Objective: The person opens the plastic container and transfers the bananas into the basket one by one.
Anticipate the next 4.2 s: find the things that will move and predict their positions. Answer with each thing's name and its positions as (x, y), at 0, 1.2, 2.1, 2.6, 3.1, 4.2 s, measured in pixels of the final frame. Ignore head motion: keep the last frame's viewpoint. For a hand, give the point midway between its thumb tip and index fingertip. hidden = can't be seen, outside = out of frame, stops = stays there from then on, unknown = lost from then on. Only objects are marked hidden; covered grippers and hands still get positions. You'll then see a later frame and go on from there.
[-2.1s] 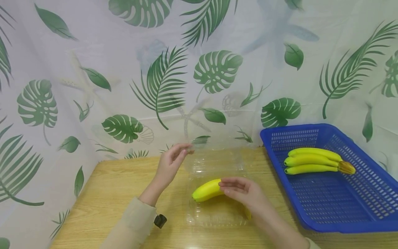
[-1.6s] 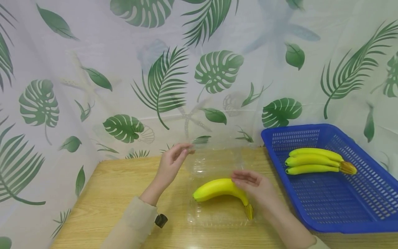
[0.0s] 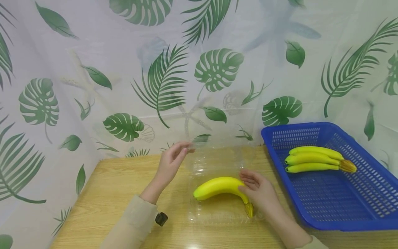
right hand: (243, 174) (239, 181) (239, 181) (238, 180) (238, 180) (240, 175)

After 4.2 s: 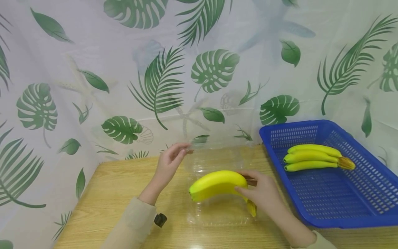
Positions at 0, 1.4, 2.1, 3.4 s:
yellow banana bunch: (222, 183) (239, 175) (261, 169) (309, 157)
clear plastic clamshell container: (220, 168) (221, 198) hidden (222, 183)
right hand: (239, 175) (254, 167) (275, 161) (323, 151)

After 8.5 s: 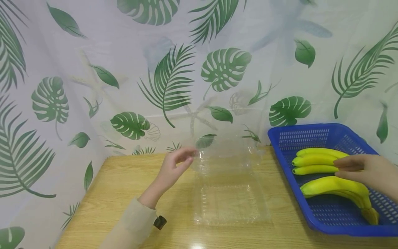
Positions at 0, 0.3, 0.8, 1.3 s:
left hand: (202, 152) (203, 155) (205, 161) (205, 171)
right hand: (330, 164) (324, 164) (309, 163) (300, 162)

